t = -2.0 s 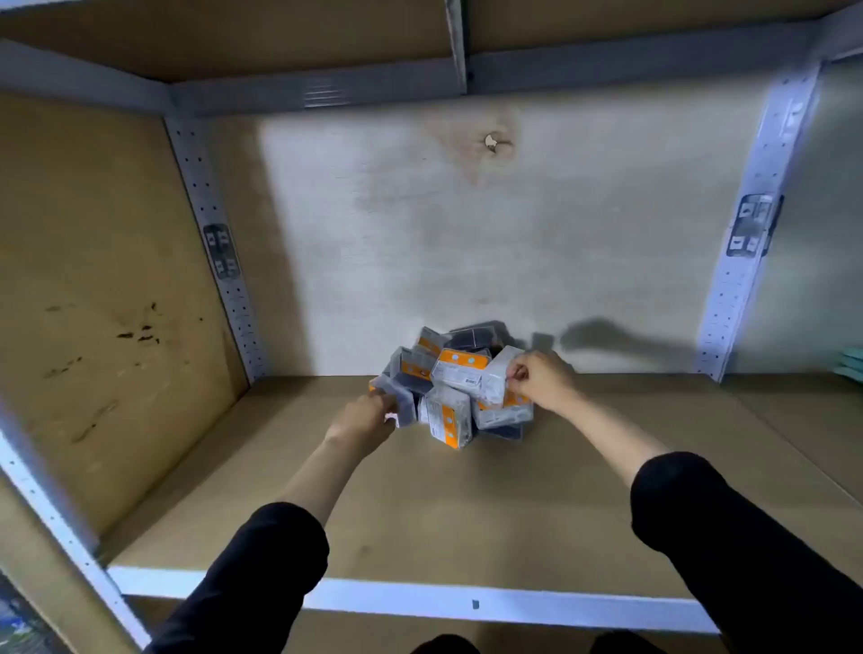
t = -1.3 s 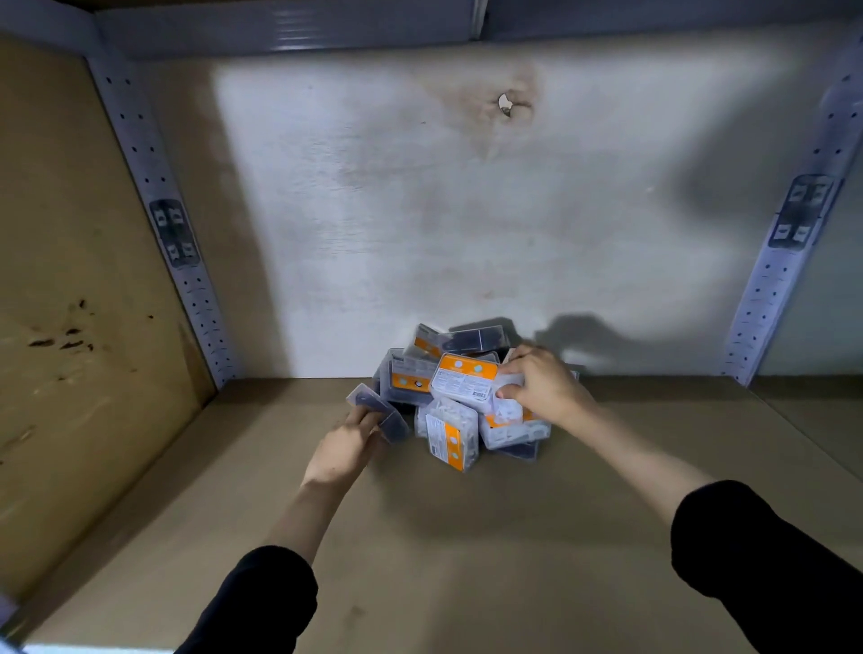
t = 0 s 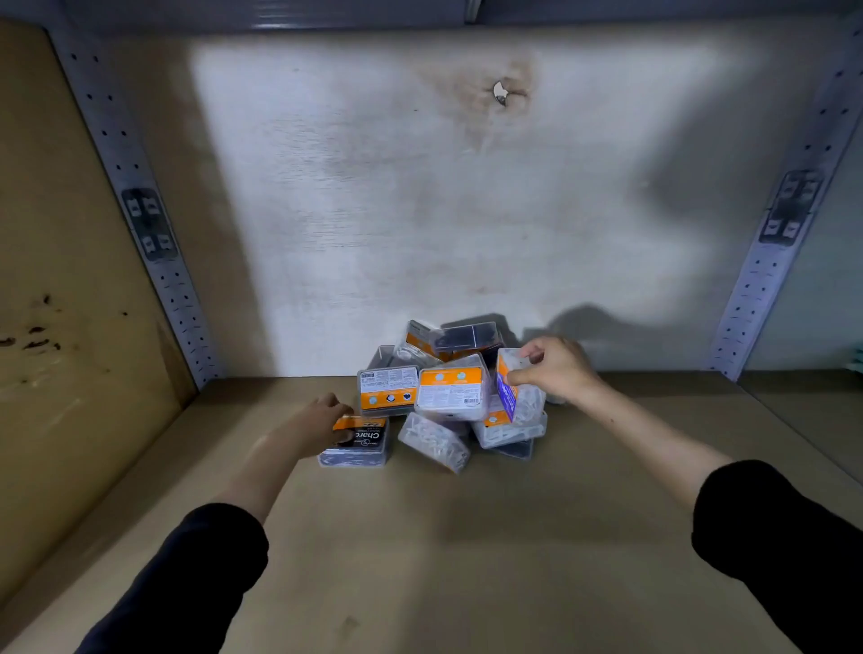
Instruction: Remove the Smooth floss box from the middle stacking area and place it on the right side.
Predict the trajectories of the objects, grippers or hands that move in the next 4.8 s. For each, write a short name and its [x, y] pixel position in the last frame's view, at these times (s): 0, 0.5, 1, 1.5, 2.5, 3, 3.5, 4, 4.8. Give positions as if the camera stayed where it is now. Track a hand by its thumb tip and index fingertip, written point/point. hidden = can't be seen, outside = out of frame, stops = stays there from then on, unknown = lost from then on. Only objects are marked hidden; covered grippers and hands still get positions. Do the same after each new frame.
black Charcoal floss box: [355, 441] [353, 449] [348, 437] [351, 442] [306, 445] [206, 508] [221, 513] stops
purple Smooth floss box: [519, 386] [520, 382] [519, 386] [519, 393] [586, 411] [762, 476] [760, 503] [755, 498] [762, 495]
left hand: [352, 426]/[353, 407] [356, 439]/[355, 417] [347, 432]/[339, 408] [355, 443]/[352, 406] [311, 449]/[307, 412] [211, 510]/[212, 453] [220, 517]/[225, 466] [219, 513]/[227, 461] [335, 449]/[338, 430]
right hand: [505, 378]/[519, 357] [500, 371]/[524, 360] [502, 377]/[523, 363] [505, 386]/[514, 376] [565, 398]/[586, 386] [730, 469]/[735, 455] [738, 494]/[748, 476] [731, 488]/[738, 462] [612, 440]/[605, 418]

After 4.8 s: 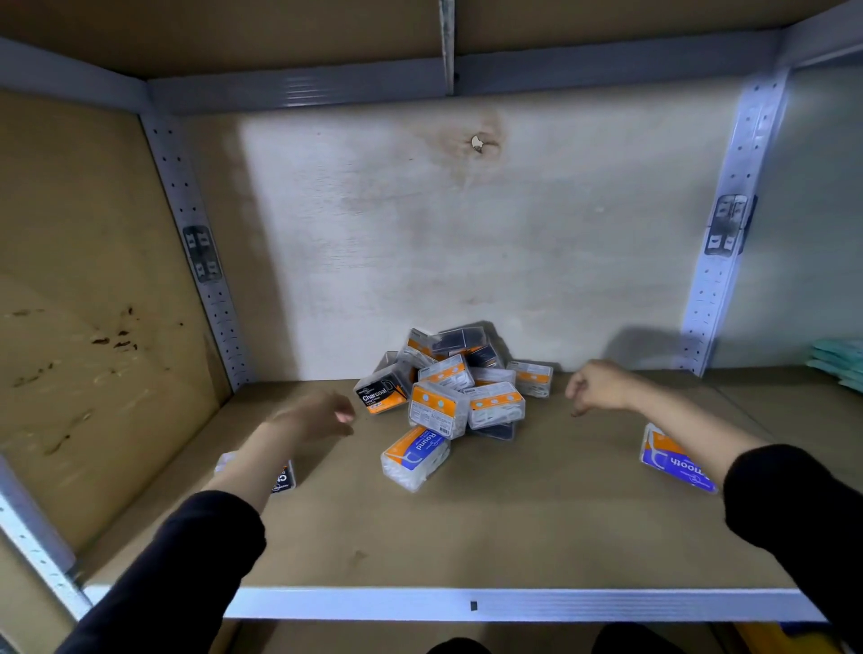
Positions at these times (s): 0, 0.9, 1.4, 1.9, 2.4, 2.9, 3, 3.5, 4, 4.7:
blue Round floss box: [415, 457] [416, 457] [416, 459] [413, 463] [412, 464] [412, 461] [413, 459] [420, 460] [422, 460] [432, 484]
blue Round floss box: [438, 409] [433, 406] [433, 419] [434, 421] [426, 420] [443, 413] [454, 407] [481, 397] [507, 443] [515, 483]
left hand: [348, 426]/[350, 413] [416, 448]/[398, 448] [415, 449]/[399, 448] [412, 449]/[399, 443] [413, 450]/[406, 444] [412, 451]/[403, 449] [414, 452]/[405, 448] [431, 460]/[419, 454] [432, 472]/[419, 437] [438, 493]/[435, 452]
right hand: [572, 414]/[569, 399] [438, 408]/[445, 399] [438, 417]/[439, 407] [428, 421]/[441, 402] [417, 427]/[436, 411] [439, 411]/[441, 400] [450, 402]/[451, 386] [483, 397]/[484, 389] [510, 445]/[505, 423] [499, 466]/[500, 453]

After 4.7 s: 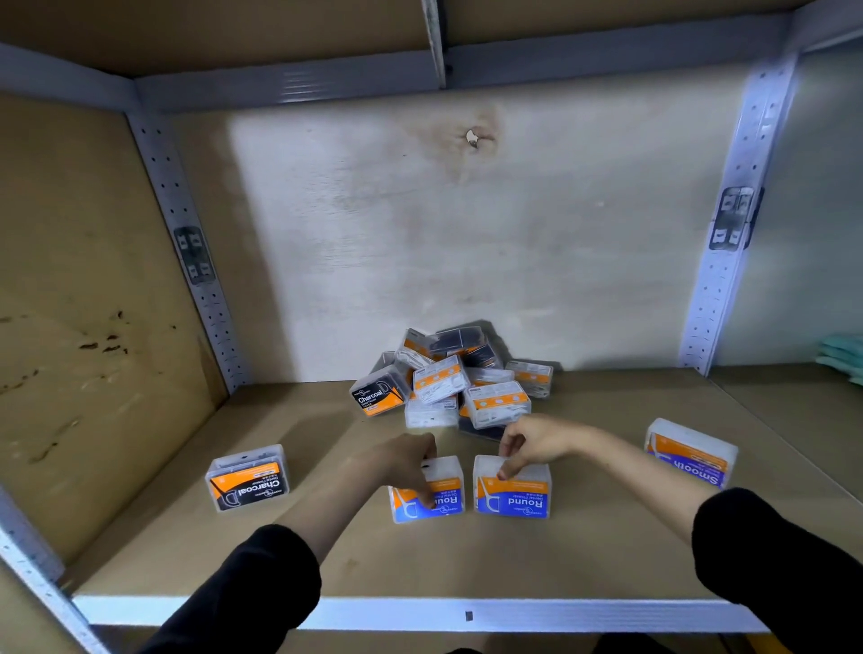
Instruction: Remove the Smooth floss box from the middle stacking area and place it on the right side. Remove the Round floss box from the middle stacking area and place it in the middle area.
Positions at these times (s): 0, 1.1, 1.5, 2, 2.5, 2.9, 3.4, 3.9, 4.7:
black Charcoal floss box: [382, 391] [382, 392] [383, 393] [383, 394] [352, 403] [306, 453] [287, 507] [285, 509] [294, 512]
purple Smooth floss box: [498, 403] [482, 392] [487, 383] [489, 385] [544, 387] [658, 456] [708, 517] [705, 514] [701, 499]
left hand: [433, 499]/[431, 456] [369, 397]/[371, 373] [369, 395]/[369, 375] [372, 403]/[374, 381] [346, 409]/[346, 381] [303, 464]/[302, 417] [275, 522]/[285, 471] [275, 520]/[287, 475] [352, 460]/[351, 454]
right hand: [496, 471]/[497, 457] [489, 417]/[480, 384] [480, 382]/[481, 381] [490, 395]/[490, 380] [543, 389]/[546, 377] [646, 448]/[653, 435] [698, 506]/[706, 493] [697, 504]/[700, 489] [609, 448]/[610, 450]

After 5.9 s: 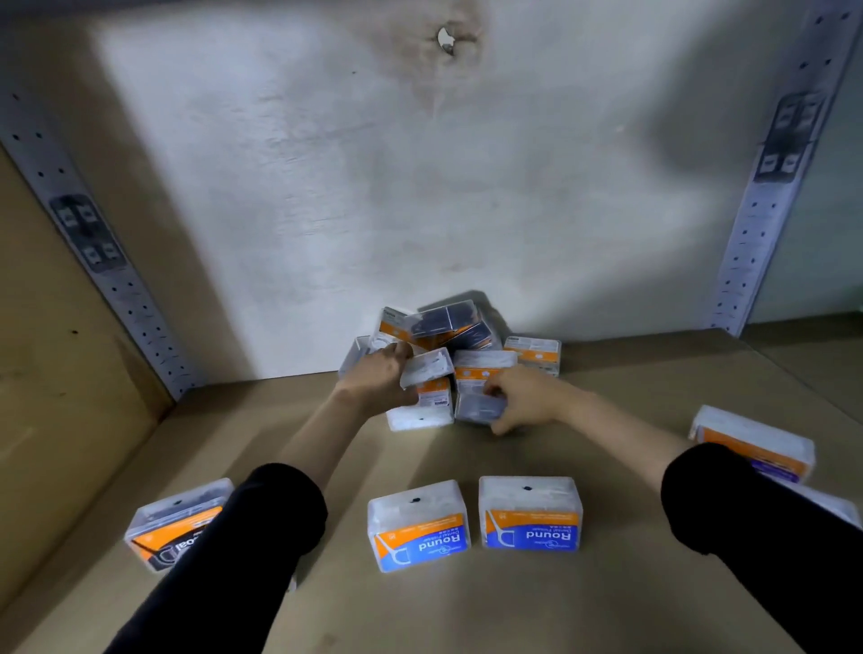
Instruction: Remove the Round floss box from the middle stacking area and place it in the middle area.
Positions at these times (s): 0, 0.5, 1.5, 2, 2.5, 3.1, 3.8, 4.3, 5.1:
purple Smooth floss box: [426, 368] [414, 380] [357, 402] [199, 458] [86, 514] [166, 487] [521, 447] [607, 433] [641, 436]
black Charcoal floss box: [481, 406] [506, 406] [503, 388] [347, 460] [299, 509] stops
left hand: [416, 389]/[405, 356] [413, 383]/[404, 357] [350, 406]/[345, 368] [194, 466]/[192, 415] [84, 519]/[78, 483] [166, 493]/[157, 445] [516, 449]/[504, 411] [604, 438]/[585, 400] [642, 438]/[617, 402]
right hand: [490, 426]/[496, 411] [492, 390]/[509, 380] [494, 397]/[500, 364] [335, 470]/[351, 451] [287, 512]/[300, 497] [320, 462]/[339, 454] [642, 528]/[648, 511] [618, 557]/[630, 496] [659, 587]/[628, 489]

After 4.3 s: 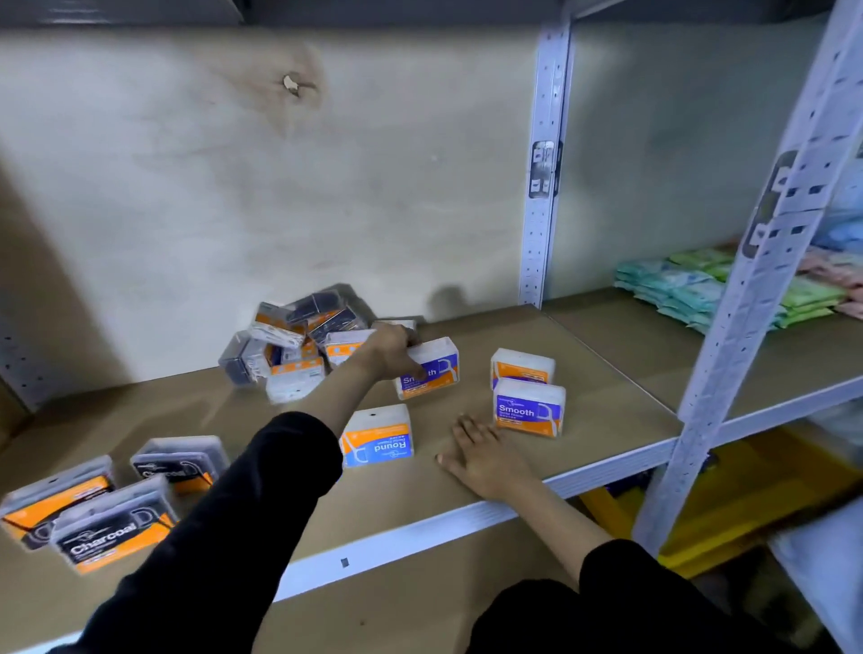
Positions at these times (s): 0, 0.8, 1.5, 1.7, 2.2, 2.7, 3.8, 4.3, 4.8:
purple Smooth floss box: [427, 368] [460, 374] stops
black Charcoal floss box: [313, 307] [313, 307] [313, 307] [313, 307] [313, 307] [317, 306] [312, 305] [303, 304] [283, 305]
purple Smooth floss box: [347, 347] [347, 347] [347, 347] [347, 347] [347, 347] [352, 347] [359, 371] [359, 360] [367, 355]
left hand: [425, 372]/[416, 350] [460, 375]/[447, 355] [415, 361]/[410, 351] [384, 370]/[383, 361] [298, 359]/[303, 348] [297, 318]/[291, 293] [302, 306]/[301, 289] [296, 304]/[296, 290] [276, 306]/[277, 295]
right hand: [440, 452]/[454, 416] [446, 447]/[453, 412] [464, 422]/[463, 421] [454, 401]/[453, 407] [407, 365]/[403, 364] [371, 341]/[370, 325] [360, 362]/[360, 347] [359, 359]/[358, 336] [360, 352]/[364, 331]

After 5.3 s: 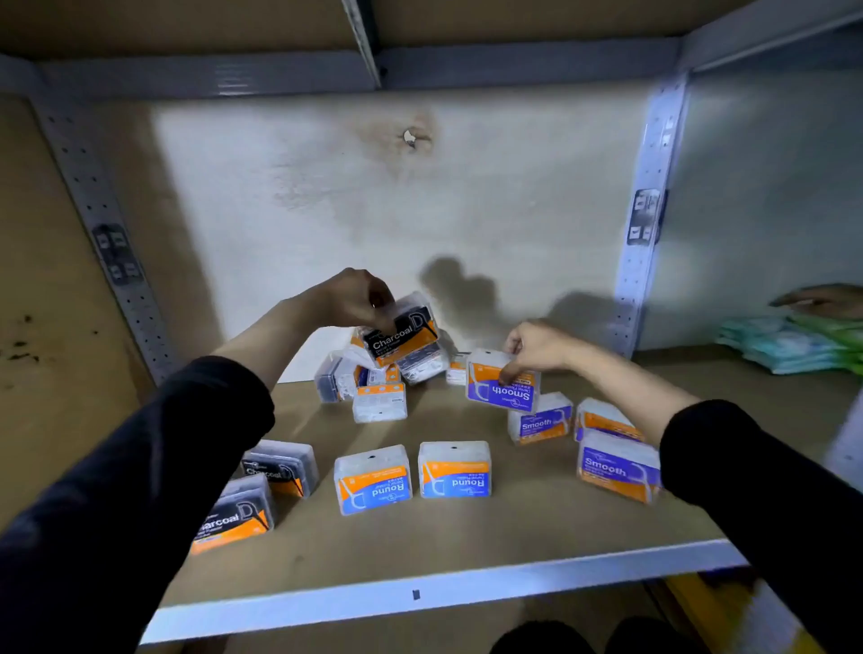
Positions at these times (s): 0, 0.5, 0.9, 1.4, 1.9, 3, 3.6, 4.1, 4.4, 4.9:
black Charcoal floss box: [399, 332] [424, 362] [413, 370] [361, 392] [234, 427] [134, 549] [125, 544] stops
purple Smooth floss box: [503, 382] [563, 461] [566, 474] [573, 470] stops
left hand: [400, 332]/[395, 318] [416, 357]/[416, 339] [407, 366]/[406, 347] [357, 388]/[355, 363] [236, 421]/[227, 390] [144, 540]/[121, 505] [143, 493]/[140, 477] [217, 451]/[225, 440] [264, 412]/[267, 404] [314, 370]/[315, 381]
right hand: [496, 384]/[505, 371] [559, 470]/[579, 457] [558, 479]/[579, 469] [424, 494]/[422, 482] [246, 586]/[279, 522] [254, 585]/[274, 524] [273, 563]/[301, 560] [304, 475]/[298, 478] [329, 410]/[329, 409] [344, 373]/[342, 370]

